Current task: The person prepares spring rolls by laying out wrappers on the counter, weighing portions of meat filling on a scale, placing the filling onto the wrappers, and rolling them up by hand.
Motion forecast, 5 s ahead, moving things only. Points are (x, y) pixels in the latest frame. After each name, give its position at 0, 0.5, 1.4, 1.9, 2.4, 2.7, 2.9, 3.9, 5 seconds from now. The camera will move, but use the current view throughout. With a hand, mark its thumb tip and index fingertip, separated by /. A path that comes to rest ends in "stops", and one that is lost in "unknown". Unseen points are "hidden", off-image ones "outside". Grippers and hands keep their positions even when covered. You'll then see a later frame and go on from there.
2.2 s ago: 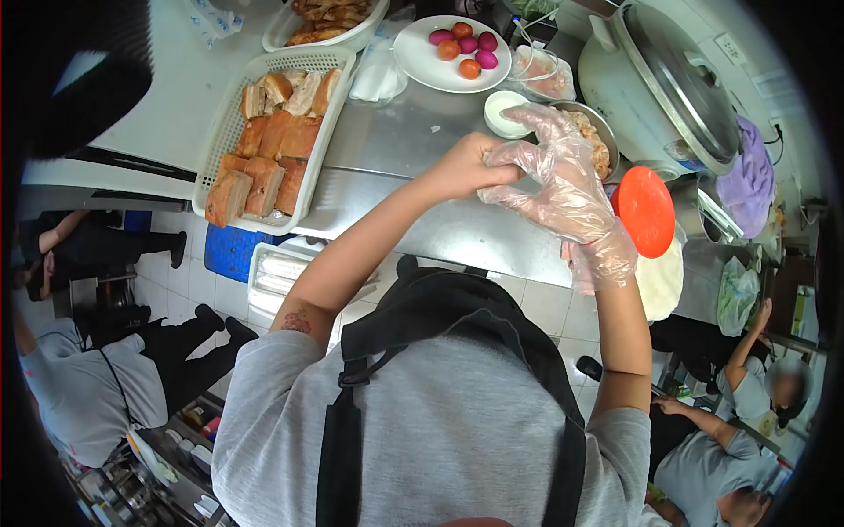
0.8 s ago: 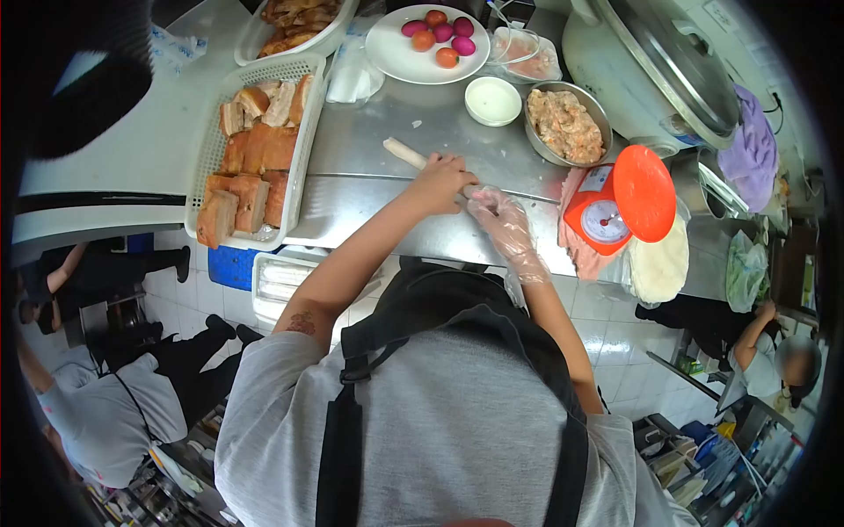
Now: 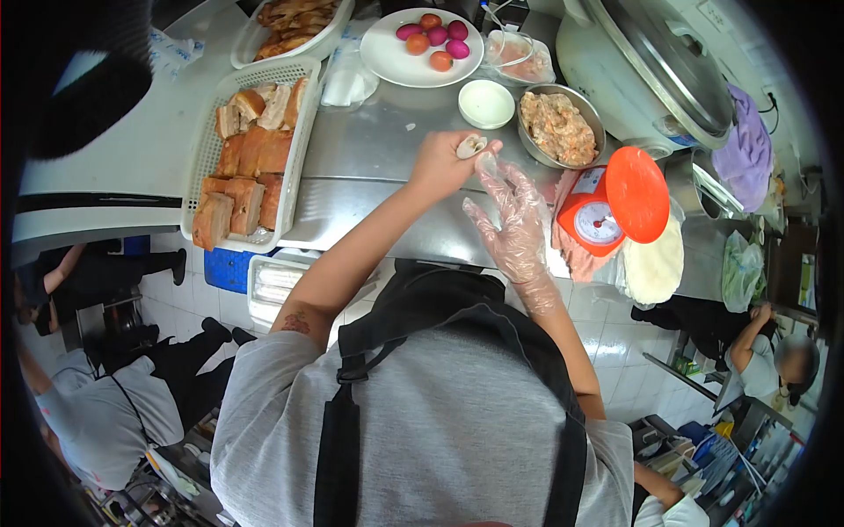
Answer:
rolled spring roll: (470, 149) (472, 153) (476, 162) (482, 162) (482, 173) (479, 170) (478, 168) (377, 181) (356, 176)
left hand: (494, 149)/(481, 158) (497, 174)/(492, 169) (497, 175)/(497, 168) (493, 176)/(500, 169) (505, 180)/(509, 174) (501, 182)/(506, 169) (493, 184)/(501, 169) (365, 117)/(355, 146) (634, 298)/(645, 295)
right hand: (469, 210)/(482, 166) (469, 197)/(486, 161) (480, 198)/(497, 160) (486, 201)/(498, 162) (491, 200)/(493, 165) (494, 198)/(498, 174) (486, 195)/(491, 171) (369, 197)/(375, 189) (644, 298)/(641, 294)

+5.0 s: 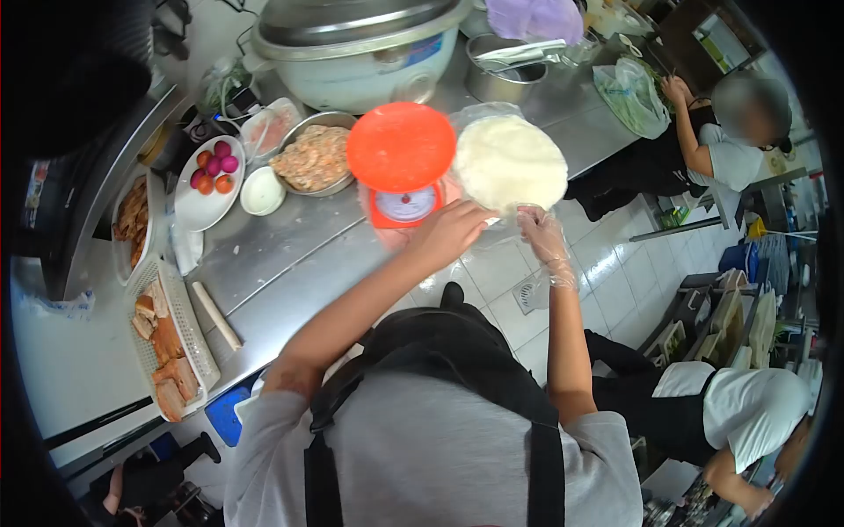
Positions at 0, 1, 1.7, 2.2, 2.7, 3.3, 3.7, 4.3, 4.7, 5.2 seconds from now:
thin round spring roll wrapper: (512, 163) (524, 161) (525, 162) (529, 161) (533, 160) (528, 160) (529, 161) (526, 162) (599, 160) (462, 172)
left hand: (481, 234)/(490, 220) (470, 181)/(466, 149) (499, 165)/(487, 155) (489, 148)/(471, 138) (513, 146)/(503, 128) (501, 177)/(504, 153) (500, 176)/(505, 156) (492, 173)/(487, 140) (500, 190)/(492, 154) (420, 191)/(379, 150)
right hand: (518, 216)/(518, 213) (514, 204)/(516, 180) (491, 194)/(501, 165) (513, 185)/(507, 185) (500, 179)/(507, 175) (506, 183)/(507, 180) (506, 186)/(505, 180) (545, 167)/(537, 161) (645, 147)/(634, 144) (487, 138)/(468, 115)

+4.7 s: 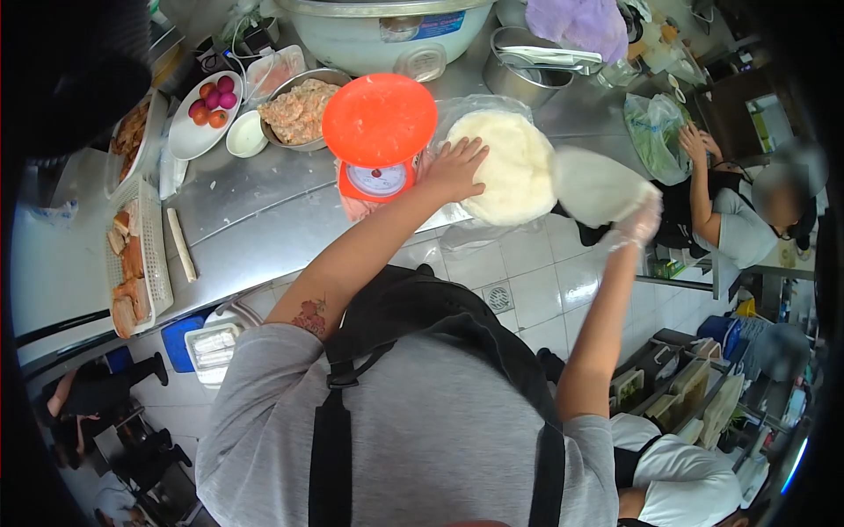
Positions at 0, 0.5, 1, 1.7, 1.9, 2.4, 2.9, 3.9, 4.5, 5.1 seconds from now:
thin round spring roll wrapper: (599, 187) (417, 156) (275, 212) (280, 212) (270, 205) (262, 210) (253, 221) stops
left hand: (481, 188)/(485, 149) (374, 170)/(351, 118) (215, 231)/(204, 218) (241, 216)/(246, 202) (235, 228)/(234, 209) (222, 235)/(218, 212) (262, 224)/(250, 197) (218, 237)/(211, 218) (196, 250)/(188, 235) (183, 269)/(171, 255)
right hand: (652, 190)/(643, 183) (429, 129)/(421, 100) (292, 197)/(299, 173) (304, 189)/(304, 171) (295, 186)/(308, 164) (288, 205)/(304, 203) (279, 202)/(293, 206) (296, 120)/(301, 98) (291, 109)/(299, 91) (286, 124)/(295, 109)

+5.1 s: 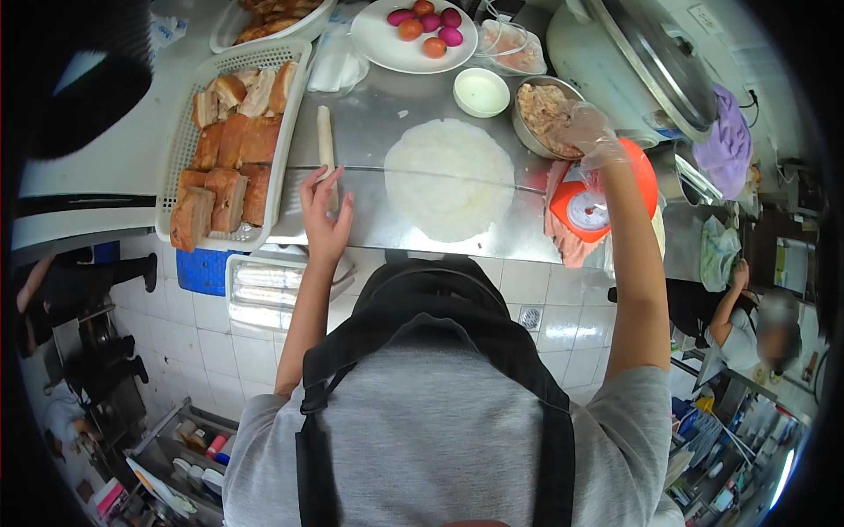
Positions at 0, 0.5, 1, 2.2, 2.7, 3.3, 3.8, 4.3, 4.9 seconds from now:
portion of meat filling: (564, 133) (602, 114) (635, 178) (635, 189) (632, 188) (578, 193) (436, 169) (443, 173) (436, 165)
left hand: (348, 196)/(341, 170) (325, 191)/(317, 168) (361, 212)/(355, 189) (397, 295)/(390, 279) (415, 260)/(417, 241) (412, 237)/(425, 227) (421, 200)/(426, 178) (429, 177)/(433, 158) (420, 170)/(425, 155)
right hand: (558, 127)/(560, 115) (594, 82)/(594, 89) (627, 168)/(630, 158) (666, 172)/(663, 157) (629, 173)/(625, 177) (592, 165)/(568, 149) (427, 183)/(425, 155) (441, 183)/(440, 161) (427, 166)/(435, 156)

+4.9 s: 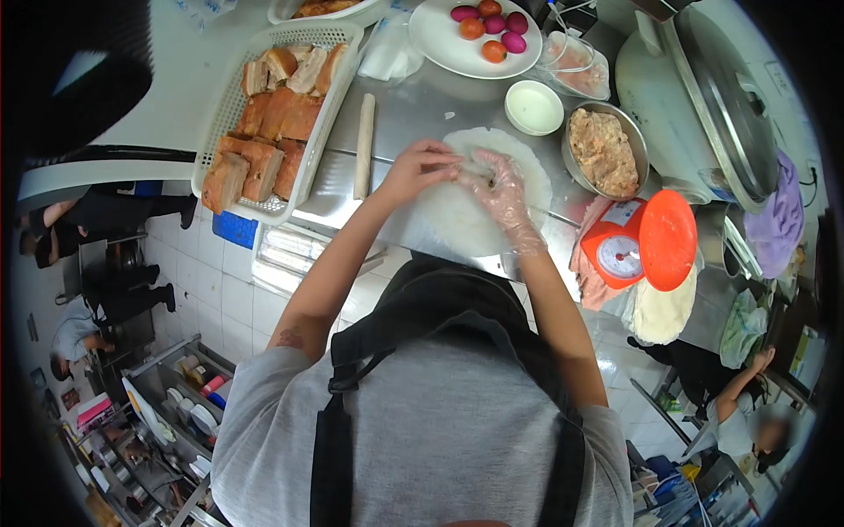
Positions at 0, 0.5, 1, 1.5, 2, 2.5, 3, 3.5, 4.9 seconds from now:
portion of meat filling: (470, 177) (454, 172) (463, 176) (473, 182) (459, 176) (465, 179) (480, 185) (493, 190) (495, 191)
left hand: (453, 179)/(461, 163) (443, 179)/(450, 162) (441, 180)/(451, 163) (455, 185)/(464, 173) (443, 178)/(451, 165) (448, 185)/(454, 167) (451, 187)/(459, 160) (482, 193)/(489, 185) (508, 208)/(516, 189)
right hand: (460, 176)/(471, 167) (442, 181)/(452, 167) (466, 189)/(467, 170) (477, 188)/(485, 174) (456, 191)/(463, 175) (468, 194)/(468, 178) (498, 203)/(504, 179) (502, 201)/(513, 188) (522, 210)/(533, 192)

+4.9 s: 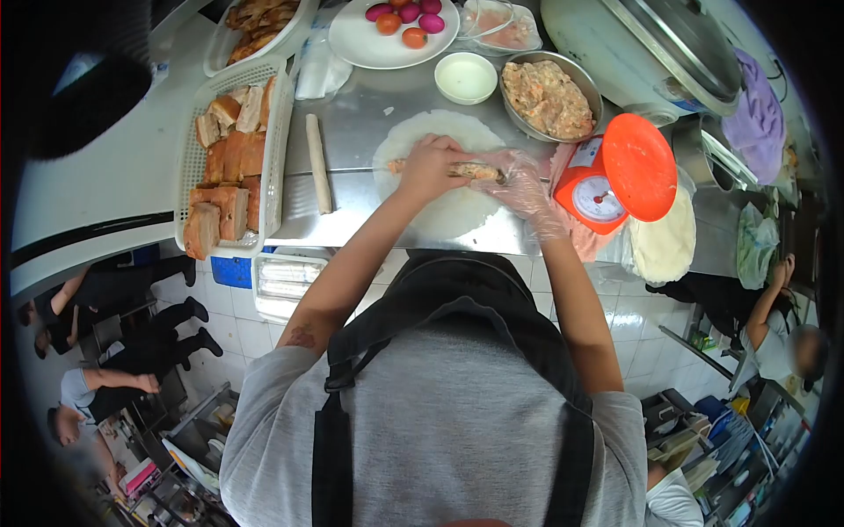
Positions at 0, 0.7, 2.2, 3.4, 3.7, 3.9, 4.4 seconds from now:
left hand: (467, 182)/(470, 160) (489, 180)/(492, 163) (437, 175)/(442, 158) (380, 175)/(380, 167) (377, 174)/(381, 166) (374, 176)/(380, 163) (402, 177)/(403, 160)
right hand: (480, 180)/(486, 158) (503, 185)/(506, 169) (449, 180)/(456, 161) (390, 175)/(407, 160) (386, 172)/(402, 160) (386, 173)/(399, 160) (420, 175)/(431, 164)

